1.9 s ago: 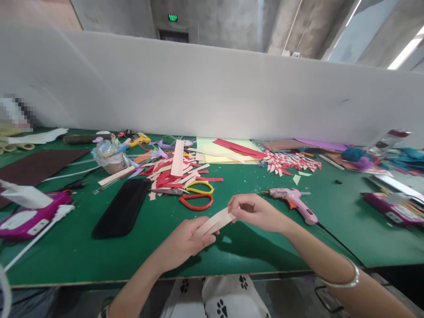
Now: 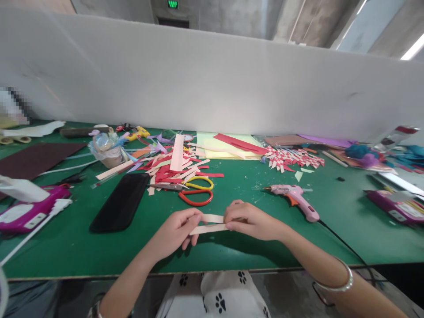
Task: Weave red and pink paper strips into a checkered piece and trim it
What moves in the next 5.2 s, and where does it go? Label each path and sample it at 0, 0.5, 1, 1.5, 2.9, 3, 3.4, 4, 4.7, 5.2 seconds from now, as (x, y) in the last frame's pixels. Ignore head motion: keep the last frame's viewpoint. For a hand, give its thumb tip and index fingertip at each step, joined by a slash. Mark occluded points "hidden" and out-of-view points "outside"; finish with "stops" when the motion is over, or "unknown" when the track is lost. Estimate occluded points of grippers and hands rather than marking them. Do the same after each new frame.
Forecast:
narrow pale pink paper strip: (211, 225) (211, 221) (210, 225) (211, 222) (207, 224) (207, 223) (208, 221) (208, 217) (209, 216) (212, 213)
left hand: (204, 215)/(203, 227) (203, 213)/(202, 230) (202, 213)/(207, 215) (198, 207)/(207, 208) (210, 222)/(207, 219) (209, 222)/(206, 216) (207, 218)/(207, 215) (207, 214)/(208, 211) (201, 213)/(203, 221) (191, 207)/(195, 215)
right hand: (226, 225)/(230, 233) (226, 214)/(230, 228) (224, 226)/(224, 230) (226, 218)/(228, 223) (215, 227)/(219, 235) (215, 229)/(221, 236) (215, 226)/(224, 235) (215, 219)/(216, 230) (216, 224)/(220, 237) (230, 225)/(220, 221)

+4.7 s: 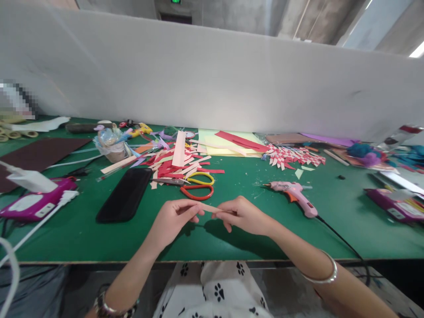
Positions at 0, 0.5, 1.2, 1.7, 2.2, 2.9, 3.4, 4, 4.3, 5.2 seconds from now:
narrow pale pink paper strip: (209, 208) (213, 206) (210, 201) (211, 201) (212, 200) (213, 205) (213, 211) (212, 213) (209, 206) (205, 197)
left hand: (202, 206)/(203, 213) (192, 200)/(195, 208) (186, 199)/(187, 205) (186, 199)/(187, 206) (185, 200)/(185, 209) (191, 204)/(188, 214) (211, 212)/(211, 217) (208, 211)/(213, 218) (191, 204)/(192, 212) (170, 202)/(170, 207)
right hand: (216, 216)/(220, 228) (230, 218)/(220, 214) (235, 204)/(234, 212) (239, 200)/(236, 208) (241, 198)/(235, 204) (240, 205)/(232, 203) (215, 211)/(217, 223) (215, 214)/(214, 224) (225, 209)/(229, 219) (241, 190)/(240, 205)

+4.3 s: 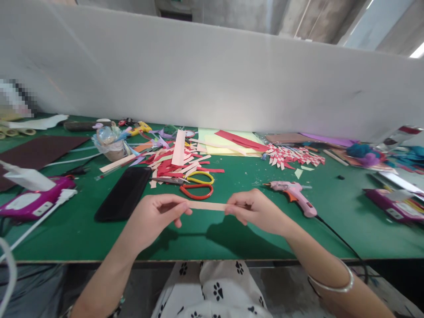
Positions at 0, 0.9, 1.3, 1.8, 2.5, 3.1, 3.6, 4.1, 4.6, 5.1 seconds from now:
narrow pale pink paper strip: (208, 206) (205, 197) (203, 199) (203, 206) (204, 201) (201, 200) (199, 193) (218, 208) (215, 209) (204, 203)
left hand: (191, 203)/(192, 211) (169, 201)/(169, 207) (177, 202)/(178, 206) (195, 207)/(197, 214) (173, 202)/(173, 209) (164, 203)/(164, 210) (167, 193)/(165, 192) (215, 208)/(212, 225) (214, 211)/(203, 230) (194, 207)/(181, 226)
right hand: (225, 209)/(228, 218) (240, 190)/(239, 205) (238, 194)/(233, 189) (208, 206)/(208, 218) (233, 198)/(236, 209) (235, 199)/(243, 211) (231, 200)/(237, 213) (219, 207)/(227, 215) (216, 204)/(230, 221) (217, 188)/(231, 205)

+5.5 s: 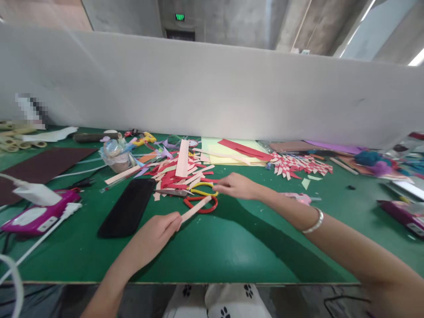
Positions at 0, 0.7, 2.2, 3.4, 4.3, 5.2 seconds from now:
narrow pale pink paper strip: (191, 212) (164, 210) (166, 213) stops
long pale pink paper strip: (235, 155) (231, 158) (236, 237) (245, 232) (242, 232) (240, 228)
left hand: (183, 218)/(172, 234) (159, 215)/(154, 204) (203, 233)/(222, 227) (219, 244)/(219, 236) (216, 238)/(218, 243) (210, 238)/(202, 250)
right hand: (212, 187)/(224, 193) (225, 161)/(226, 155) (282, 229)/(277, 236) (231, 240)/(226, 232) (236, 237)/(235, 240) (227, 238)/(231, 242)

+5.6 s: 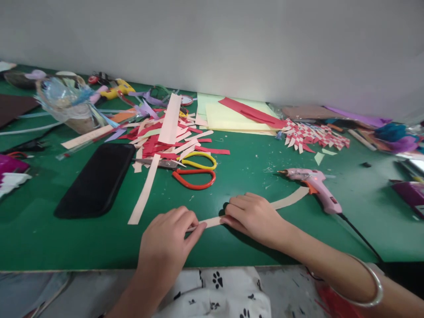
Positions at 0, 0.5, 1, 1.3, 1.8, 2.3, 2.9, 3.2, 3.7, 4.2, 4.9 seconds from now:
long pale pink paper strip: (242, 214) (241, 212) (241, 213) (241, 213) (244, 213) (243, 213) (243, 212) (244, 213) (243, 212) (242, 212) (227, 214)
left hand: (202, 220)/(191, 235) (199, 218)/(192, 233) (189, 224)/(186, 232) (182, 226)/(191, 224) (218, 256)/(216, 224) (226, 262)/(222, 222) (227, 258)/(221, 222) (236, 258)/(224, 224) (241, 262)/(231, 219) (235, 258)/(230, 218) (218, 262)/(213, 220)
right hand: (222, 217)/(232, 220) (222, 214)/(231, 217) (221, 215)/(230, 216) (221, 215)/(230, 216) (226, 215)/(233, 218) (242, 213)/(247, 215) (242, 210)/(250, 215) (241, 211)/(249, 214) (260, 206)/(267, 209) (262, 204)/(270, 207) (270, 208)/(276, 213)

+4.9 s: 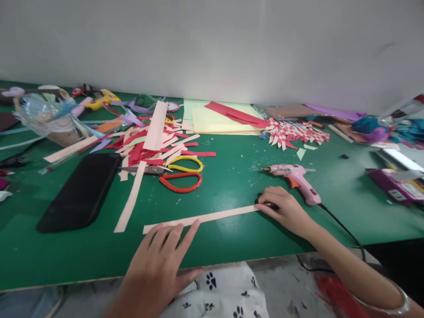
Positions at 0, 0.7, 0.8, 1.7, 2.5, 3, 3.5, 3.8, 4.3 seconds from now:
long pale pink paper strip: (214, 216) (213, 215) (213, 215) (218, 216) (217, 217) (215, 217) (218, 217) (219, 214) (228, 225)
left hand: (204, 263)/(199, 222) (201, 260)/(199, 222) (202, 259)/(199, 222) (196, 262)/(197, 224) (179, 261)/(185, 229) (153, 265)/(158, 234) (191, 232)/(188, 218) (202, 220)/(198, 218) (213, 230)/(197, 256)
right hand: (255, 206)/(261, 210) (265, 200)/(274, 207) (266, 200)/(276, 207) (196, 279)/(196, 223) (259, 246)/(253, 210) (267, 232)/(258, 208) (235, 212)/(231, 215) (237, 206)/(232, 213) (219, 226)/(225, 236)

